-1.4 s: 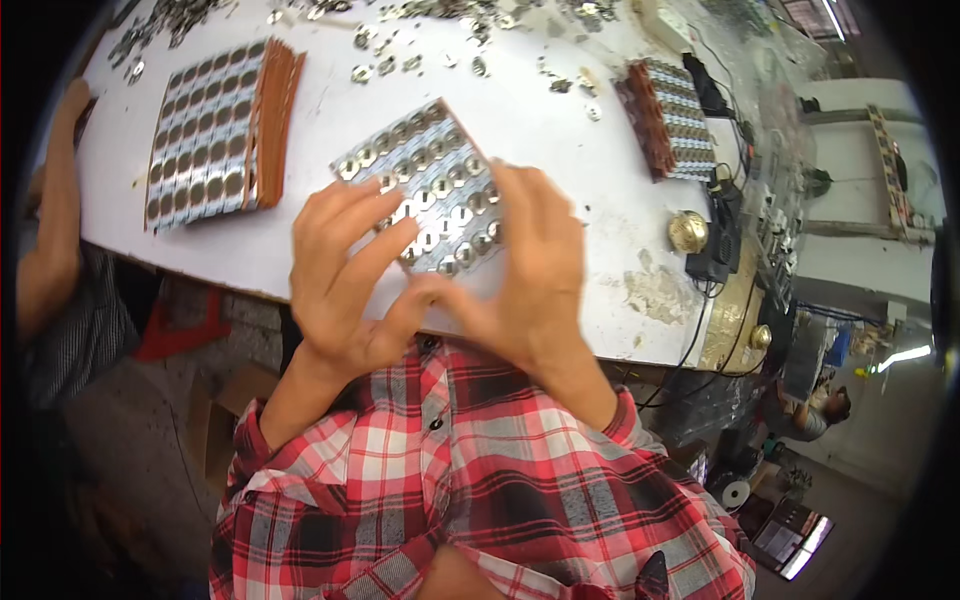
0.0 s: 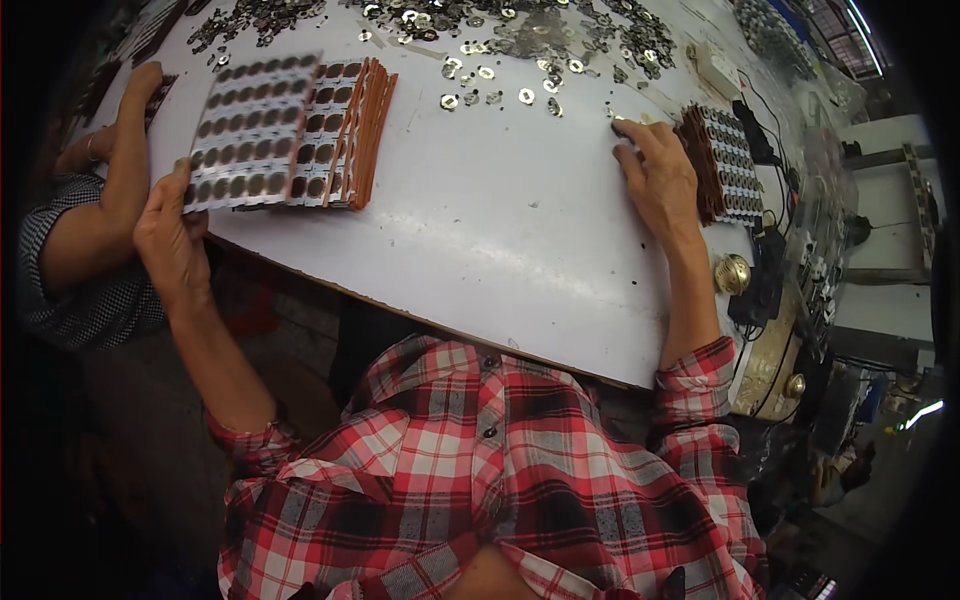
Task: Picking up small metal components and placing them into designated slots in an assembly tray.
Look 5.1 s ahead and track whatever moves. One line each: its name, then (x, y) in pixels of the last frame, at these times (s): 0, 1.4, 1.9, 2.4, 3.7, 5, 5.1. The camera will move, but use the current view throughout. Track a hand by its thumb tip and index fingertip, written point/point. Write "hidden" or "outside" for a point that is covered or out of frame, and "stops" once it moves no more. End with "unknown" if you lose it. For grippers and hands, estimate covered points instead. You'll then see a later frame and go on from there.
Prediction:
circuit board panel with dark round pads: (252, 132) (569, 248) (565, 247) (569, 254) (573, 269) (587, 264) (587, 264)
small round metal component: (618, 120) (609, 200) (559, 233) (547, 203) (527, 217) hidden hidden
small round metal component: hidden hidden (631, 192) (631, 192) (631, 192) (554, 182) (550, 181)
left hand: (179, 167)/(189, 163) (530, 258)/(530, 228) (552, 243)/(552, 247) (556, 338)/(552, 269) (570, 345)/(556, 278) (535, 187)/(536, 156) (533, 185)/(533, 154)
right hand: (629, 146)/(625, 129) (618, 206)/(617, 193) (585, 231)/(579, 207) (551, 202)/(553, 187) (551, 221)/(544, 202) (566, 169)/(558, 163) (564, 169)/(556, 163)

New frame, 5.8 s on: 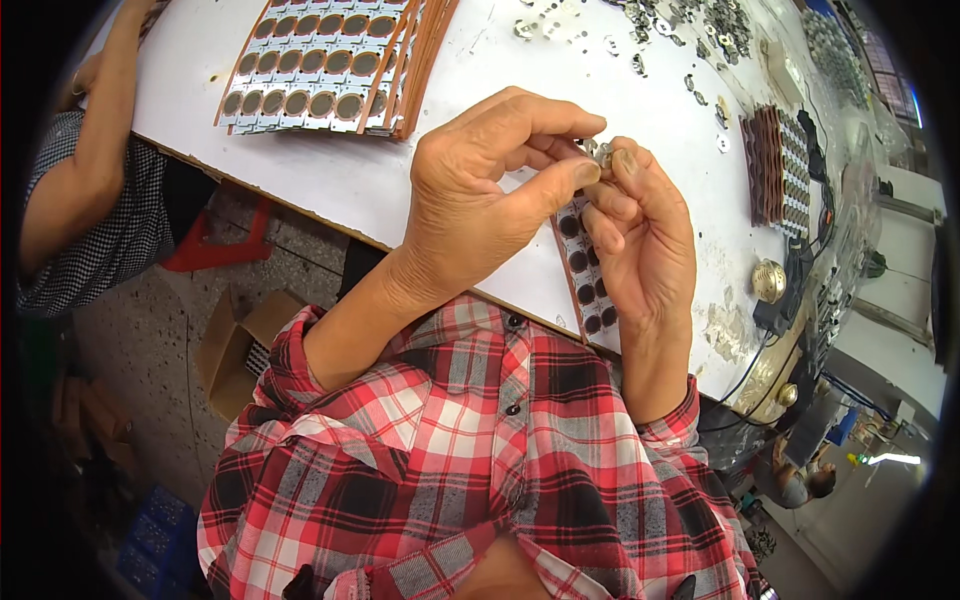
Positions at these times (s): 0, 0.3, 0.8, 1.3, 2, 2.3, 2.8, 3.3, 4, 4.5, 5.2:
small round metal component: (603, 154) (600, 162) (586, 179) (607, 186) (591, 174) (603, 169) (600, 180) (601, 191) (589, 196) (614, 173) (611, 180)
small round metal component: hidden hidden hidden hidden hidden hidden hidden hidden (586, 180) (557, 143) (537, 148)
left hand: (581, 169)/(588, 120) (583, 175)/(588, 138) (582, 185)/(585, 161) (595, 201)/(610, 162) (576, 177)/(578, 163) (579, 170)/(585, 156) (573, 174)/(579, 170) (576, 180)/(577, 175) (568, 168)/(576, 179) (548, 152)/(559, 137) (523, 168)/(546, 145)
right hand: (630, 150)/(608, 137) (620, 166)/(600, 149) (602, 167)/(576, 160) (634, 184)/(616, 174) (604, 188)/(608, 171) (616, 180)/(606, 166) (608, 194)/(615, 183) (620, 199)/(616, 189) (601, 211)/(609, 198) (621, 183)/(620, 161) (621, 184)/(622, 164)

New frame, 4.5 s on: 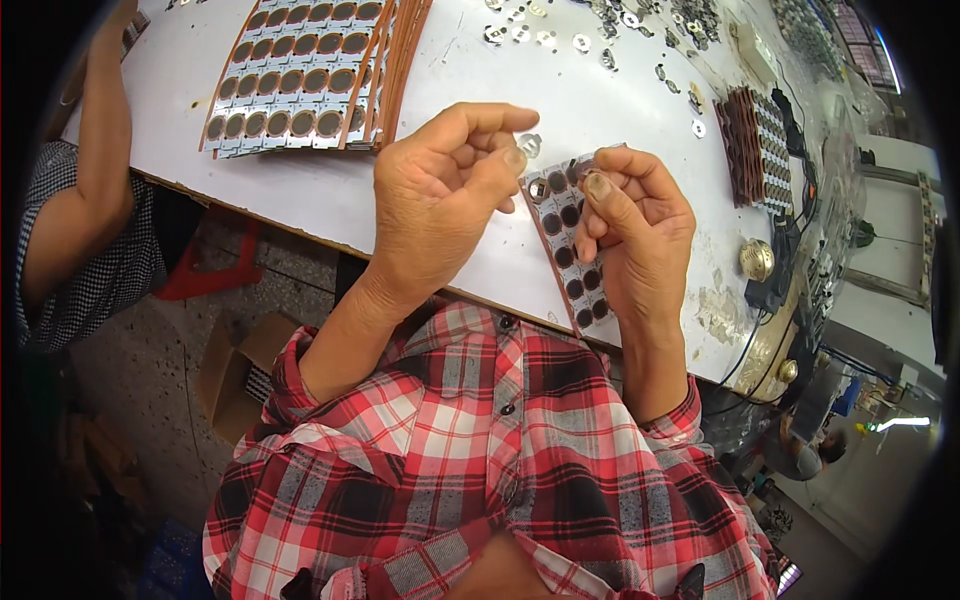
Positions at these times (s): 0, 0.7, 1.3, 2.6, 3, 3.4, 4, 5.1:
circuit board panel with dark round pads: (597, 237) (597, 237) (587, 239) (587, 243) (588, 239) (585, 244) (586, 239) (575, 237)
small round metal component: (588, 169) (587, 177) (554, 197) (550, 190) (546, 187) stops
small round metal component: (528, 145) (510, 152) (496, 157) (496, 157) (496, 157) (538, 127) (578, 172) (557, 172)
left hand: (520, 155)/(530, 139) (499, 173)/(518, 148) (557, 287)/(553, 246) (568, 298)/(549, 242) (568, 291)/(549, 237) (564, 297)/(551, 243) (590, 341)/(590, 260) (580, 334)/(580, 261)
right hand: (596, 178)/(593, 157) (596, 179)/(596, 159) (573, 193)/(566, 180) (566, 192)/(556, 179) (554, 169)/(545, 151) (553, 134)/(538, 114) (587, 173)/(585, 155) (605, 163)/(600, 145)

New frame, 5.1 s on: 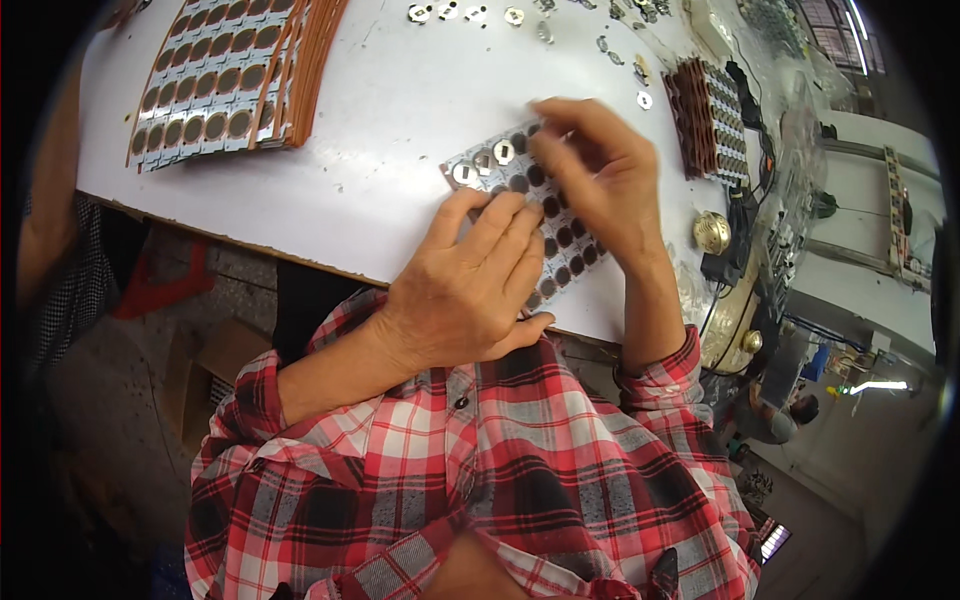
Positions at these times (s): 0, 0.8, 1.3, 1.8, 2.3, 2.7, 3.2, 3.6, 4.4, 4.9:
small round metal component: (645, 100) (546, 139) (523, 144) (526, 140) (522, 142) (509, 123) stops
small round metal component: hidden hidden hidden hidden hidden hidden (611, 98) (612, 94) (540, 128) (543, 125)
left hand: (536, 316)/(532, 240) (540, 316)/(536, 236) (541, 317)/(534, 238) (538, 317)/(534, 241) (537, 314)/(532, 241) (532, 307)/(527, 238) (529, 309)/(521, 236) (528, 307)/(520, 233) (531, 304)/(541, 220) (532, 307)/(542, 222)
right hand: (555, 138)/(549, 120) (554, 144)/(540, 137) (540, 136)/(530, 127) (535, 145)/(542, 115) (533, 150)/(523, 118) (577, 122)/(571, 100) (633, 94)/(628, 88) (612, 97)/(611, 97) (551, 123)/(541, 115) (551, 134)/(550, 125)

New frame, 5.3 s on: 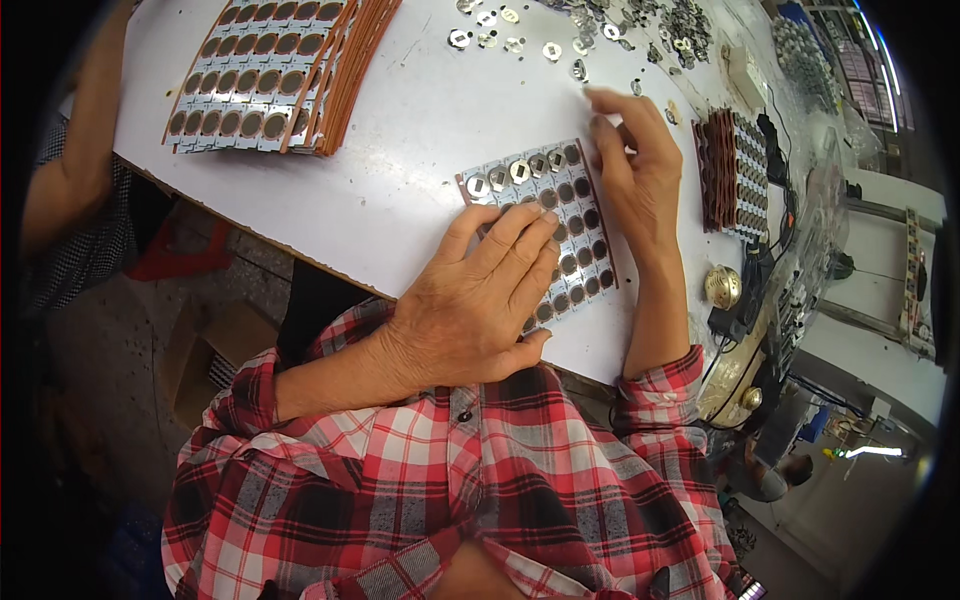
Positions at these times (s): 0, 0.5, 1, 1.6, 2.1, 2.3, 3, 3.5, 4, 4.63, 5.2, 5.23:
small round metal component: hidden (628, 121) (574, 154) (562, 148) (568, 139) (571, 144) (585, 146) (574, 148) (570, 153) (566, 142) stops
right hand: (593, 127)/(589, 96) (631, 120)/(633, 108) (590, 151)/(576, 143) (581, 142)/(569, 137) (584, 140)/(580, 121) (588, 142)/(580, 126) (600, 147)/(596, 133) (587, 152)/(577, 143) (580, 148)/(577, 140) (583, 139)/(582, 129) (617, 113)/(616, 100) (619, 113)/(617, 102)

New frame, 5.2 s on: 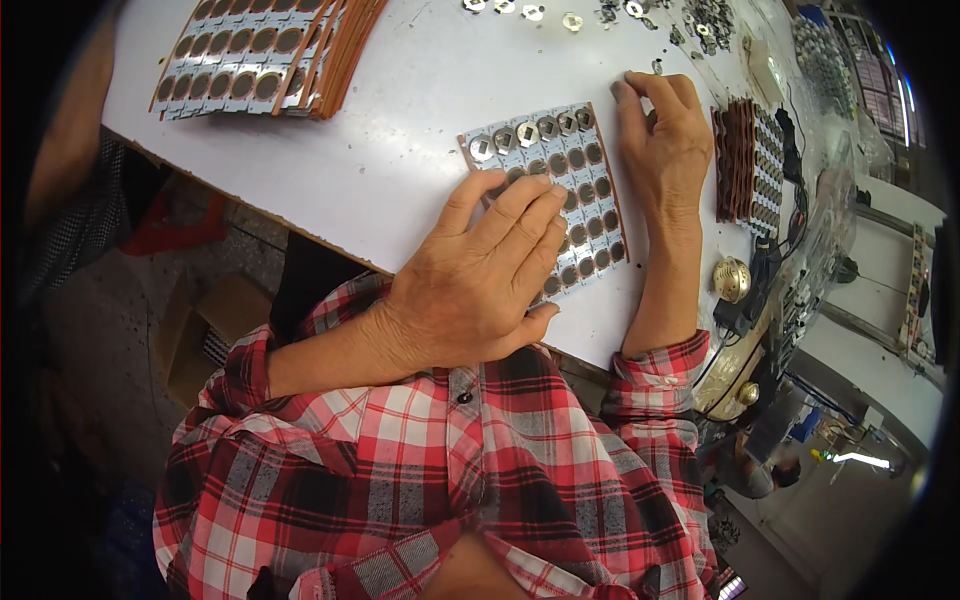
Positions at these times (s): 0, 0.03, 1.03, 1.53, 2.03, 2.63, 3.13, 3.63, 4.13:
circuit board panel with dark round pads: (543, 207) (543, 207) (555, 198) (558, 198) (562, 198) (547, 199) stops
small round metal component: (621, 82) (623, 81) (511, 170) (509, 173) (515, 173) (500, 179) (490, 171) stops
left hand: (537, 305)/(551, 225) (537, 305)/(552, 225) (548, 288)/(542, 261) (541, 298)/(547, 261) (541, 299)/(545, 266) (539, 300)/(546, 258) (531, 292)/(537, 258) (532, 291)/(548, 250) (533, 289)/(548, 248)
right hand: (633, 90)/(633, 77) (635, 90)/(634, 79) (530, 158)/(520, 153) (523, 159)/(514, 152) (535, 161)/(533, 152) (516, 179)/(517, 174) (548, 141)/(549, 123) (676, 116)/(672, 101) (665, 113)/(657, 111)

